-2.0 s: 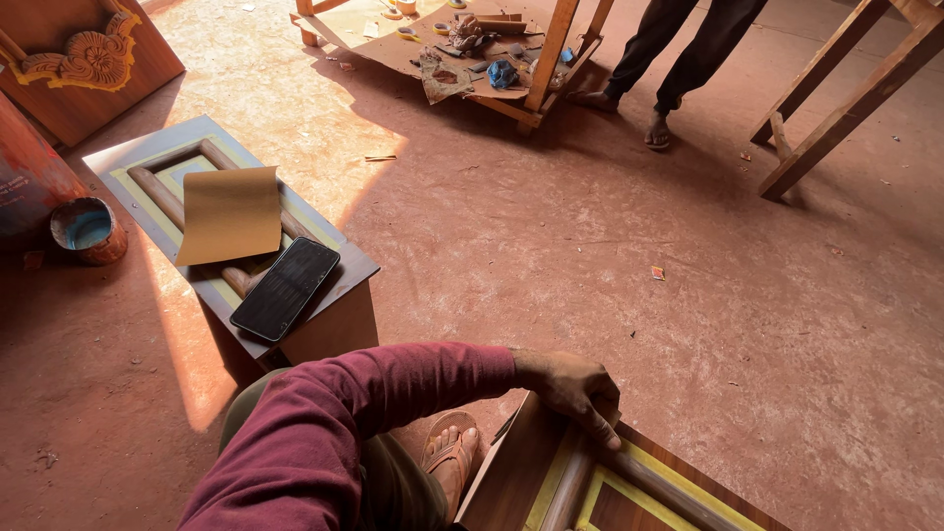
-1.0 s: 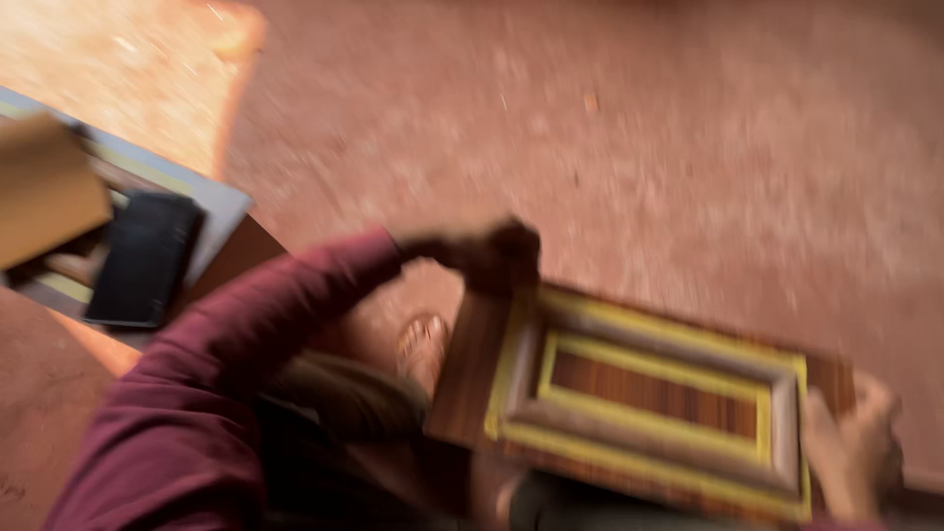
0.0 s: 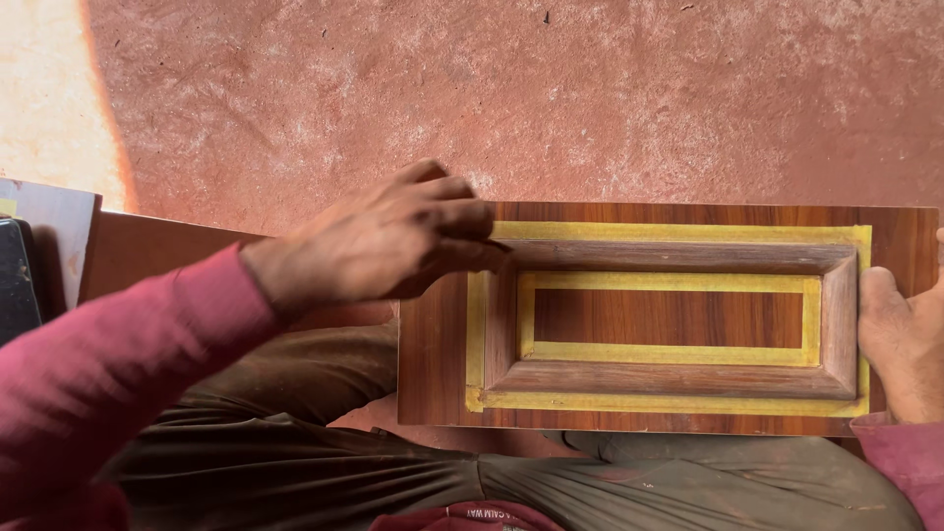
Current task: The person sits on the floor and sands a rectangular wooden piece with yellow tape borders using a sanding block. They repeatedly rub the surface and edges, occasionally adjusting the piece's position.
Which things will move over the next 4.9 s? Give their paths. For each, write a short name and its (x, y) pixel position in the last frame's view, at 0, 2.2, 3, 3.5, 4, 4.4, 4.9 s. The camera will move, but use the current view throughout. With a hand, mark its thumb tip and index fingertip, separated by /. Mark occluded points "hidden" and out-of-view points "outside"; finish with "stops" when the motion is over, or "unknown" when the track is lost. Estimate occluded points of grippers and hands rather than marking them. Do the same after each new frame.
wooden drawer panel with yellow tape borders: (667, 317) hidden (616, 308) (623, 304) (629, 307) (616, 315) (612, 316)
small folded piece of sandpaper: (497, 246) (512, 267) hidden hidden hidden (731, 245) (835, 258)
left hand: (473, 267)/(504, 263) (511, 287)/(504, 262) (826, 288)/(833, 256) (679, 234)/(673, 232) (594, 248)/(570, 231) (769, 263)/(750, 250) (796, 266)/(819, 248)

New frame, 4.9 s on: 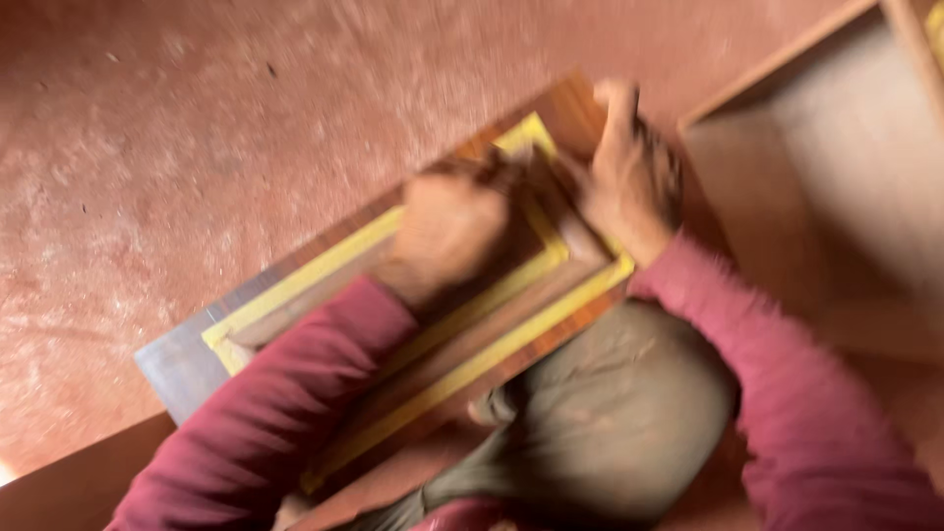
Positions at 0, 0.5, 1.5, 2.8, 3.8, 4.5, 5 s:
wooden drawer panel with yellow tape borders: (420, 313) (413, 321) (356, 346) (356, 346) (385, 354) (371, 362) (371, 362)
small folded piece of sandpaper: (504, 170) (395, 167) (429, 212) (490, 86) (531, 156) (529, 219) (528, 143)
left hand: (481, 196)/(490, 169) (381, 160)/(385, 141) (389, 227)/(374, 189) (417, 197)/(411, 184) (375, 196)/(384, 196) (370, 204)/(379, 209) (371, 207)/(378, 226)
right hand: (560, 153)/(606, 94) (565, 153)/(603, 91) (417, 157)/(430, 166) (496, 81)/(501, 70) (504, 145)/(503, 149) (508, 190)/(510, 186) (510, 139)/(509, 149)

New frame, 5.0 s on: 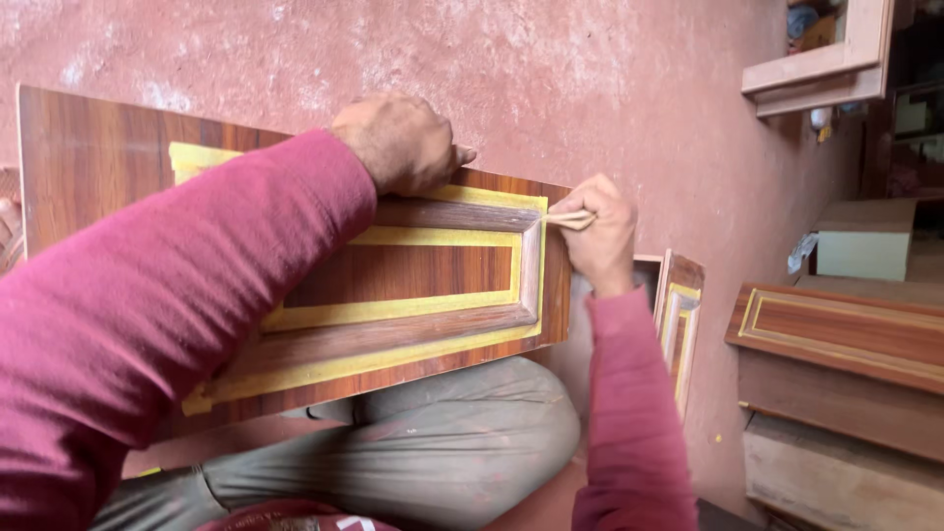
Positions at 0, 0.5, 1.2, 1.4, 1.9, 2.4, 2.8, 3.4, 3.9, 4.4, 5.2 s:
wooden drawer panel with yellow tape borders: (361, 276) (363, 267) (365, 261) (365, 259) (362, 265) (355, 264) (357, 257) (358, 253) (355, 251) (367, 276) (373, 282)
small folded piece of sandpaper: (569, 218) (541, 221) (547, 194) (551, 192) (551, 208) (531, 234) (528, 232) (556, 222) (577, 215) (527, 185) (488, 238)
left hand: (463, 159)/(422, 167) (471, 160)/(427, 158) (459, 159)/(421, 168) (456, 162)/(422, 171) (460, 155)/(423, 159) (461, 155)/(436, 151) (469, 149)/(433, 148) (472, 147)/(431, 150) (473, 144)/(430, 143) (552, 241)/(525, 216) (470, 238)/(472, 218)
right hand: (554, 205)/(559, 212) (540, 207)/(541, 214) (533, 193)/(546, 204) (535, 196)/(548, 202) (546, 196)/(543, 202) (529, 217)/(536, 224) (541, 217)/(542, 222) (545, 219)/(545, 220) (560, 213)/(561, 216) (523, 241)/(536, 210) (542, 248)/(538, 246)

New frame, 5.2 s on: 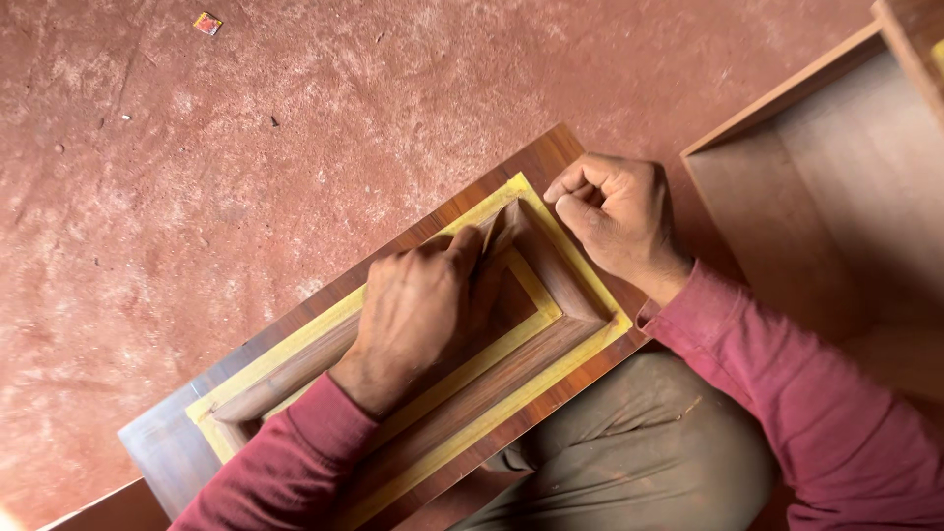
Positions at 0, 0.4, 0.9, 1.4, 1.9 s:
small folded piece of sandpaper: (496, 236) (489, 243) (486, 227) (481, 209) (491, 184)
left hand: (465, 260)/(467, 232) (449, 261)/(462, 220) (480, 236)/(459, 201) (507, 218)/(481, 209) (492, 175)/(476, 216)

